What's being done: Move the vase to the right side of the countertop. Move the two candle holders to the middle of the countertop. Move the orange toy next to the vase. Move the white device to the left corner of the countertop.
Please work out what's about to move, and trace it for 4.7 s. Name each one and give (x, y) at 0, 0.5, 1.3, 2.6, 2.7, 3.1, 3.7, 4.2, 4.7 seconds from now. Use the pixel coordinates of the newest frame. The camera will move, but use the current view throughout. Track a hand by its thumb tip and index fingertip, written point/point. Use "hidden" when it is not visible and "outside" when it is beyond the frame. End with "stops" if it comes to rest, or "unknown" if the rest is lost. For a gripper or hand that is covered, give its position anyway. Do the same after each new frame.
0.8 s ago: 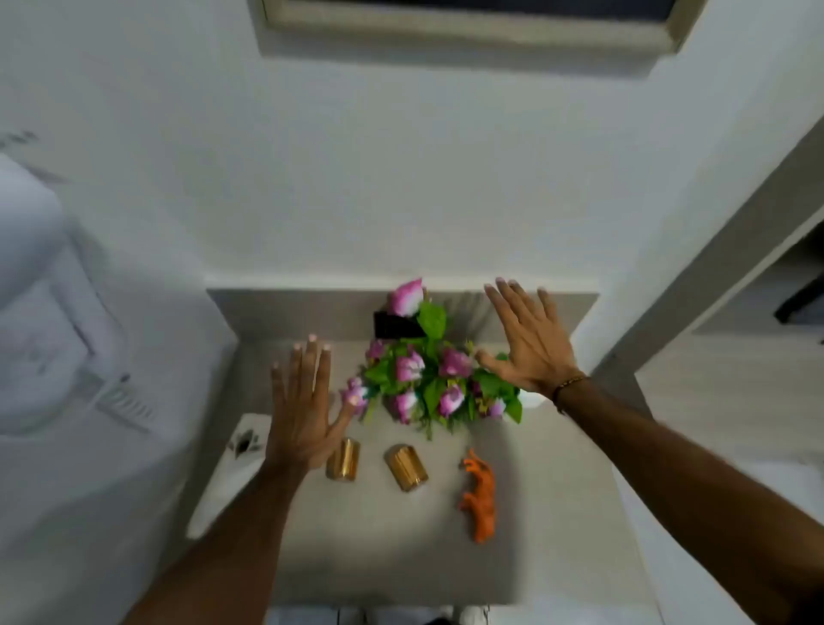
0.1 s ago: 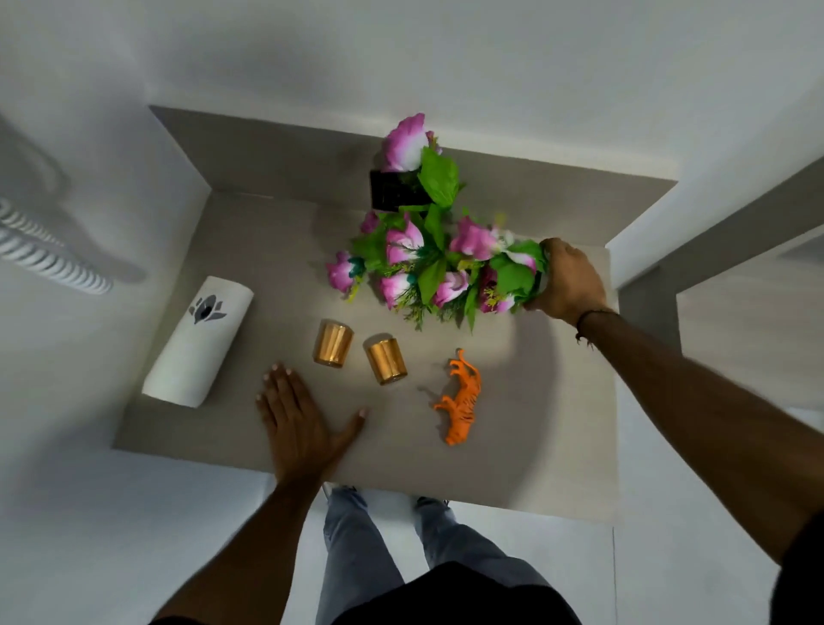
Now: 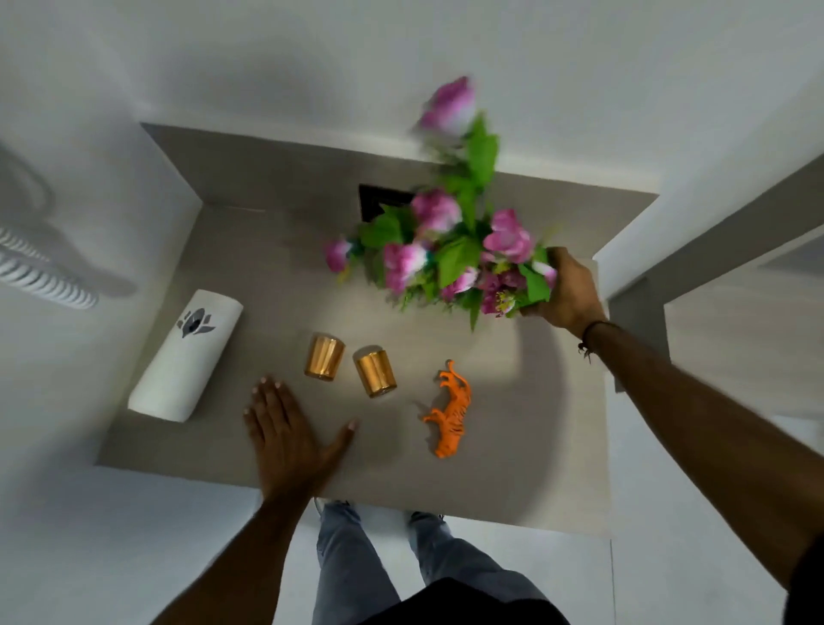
white vase with pink flowers: (470, 245) (618, 241) (597, 248) stops
gold candle holder: (324, 357) (324, 357) (326, 351) (354, 286) stops
gold candle holder: (375, 371) (375, 371) (368, 368) (409, 301) stops
orange toy tiger: (451, 412) (451, 412) (451, 412) (455, 370) (470, 328) (474, 280) (476, 291) stops
white air freshener dispenser: (185, 356) (185, 356) (185, 356) (185, 356) (185, 356) (185, 356) (187, 348) (203, 291) (226, 298)
left hand: (352, 421)/(280, 385) (355, 423)/(282, 383) (336, 360)/(319, 362) (343, 379)/(321, 335) (344, 379)/(322, 335) (345, 379)/(321, 332) (231, 337)/(187, 293) (248, 312)/(182, 299) (243, 349)/(198, 315)
right hand: (517, 317)/(543, 267) (574, 337)/(584, 329) (351, 386)/(375, 368) (446, 367)/(463, 373) (458, 329)/(476, 336) (461, 280)/(492, 289) (343, 380)/(402, 353) (343, 380)/(402, 354) (324, 369)/(340, 349)

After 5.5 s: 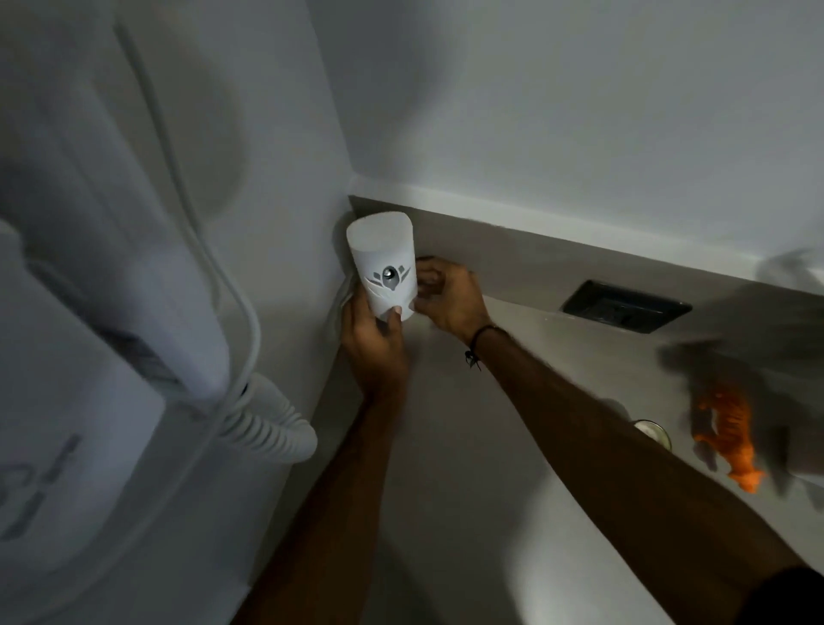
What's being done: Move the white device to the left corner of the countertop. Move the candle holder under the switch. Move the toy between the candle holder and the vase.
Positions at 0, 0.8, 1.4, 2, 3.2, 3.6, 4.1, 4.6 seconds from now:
white vase with pink flowers: (809, 457) (809, 457) (809, 457) (809, 457) (809, 457) (809, 457) outside outside
gold candle holder: (564, 408) (564, 408) (568, 381) (561, 323) stops
gold candle holder: (650, 436) (650, 436) (649, 405) (648, 344) (639, 344) stops
orange toy tiger: (730, 436) (730, 436) (730, 436) (730, 436) (734, 393) (729, 409) stops
white air freshener dispenser: (385, 265) (361, 259) stops
left hand: (394, 312)/(361, 290) (416, 398)/(402, 379) (580, 403)/(563, 365) (575, 348)/(555, 310) (585, 469)/(548, 411) stops
right hand: (416, 308)/(414, 275) (471, 419)/(466, 409) (628, 415)/(658, 399) (632, 355)/(663, 342) (752, 398)/(761, 406) (791, 526)/(812, 526) (809, 480)/outside outside

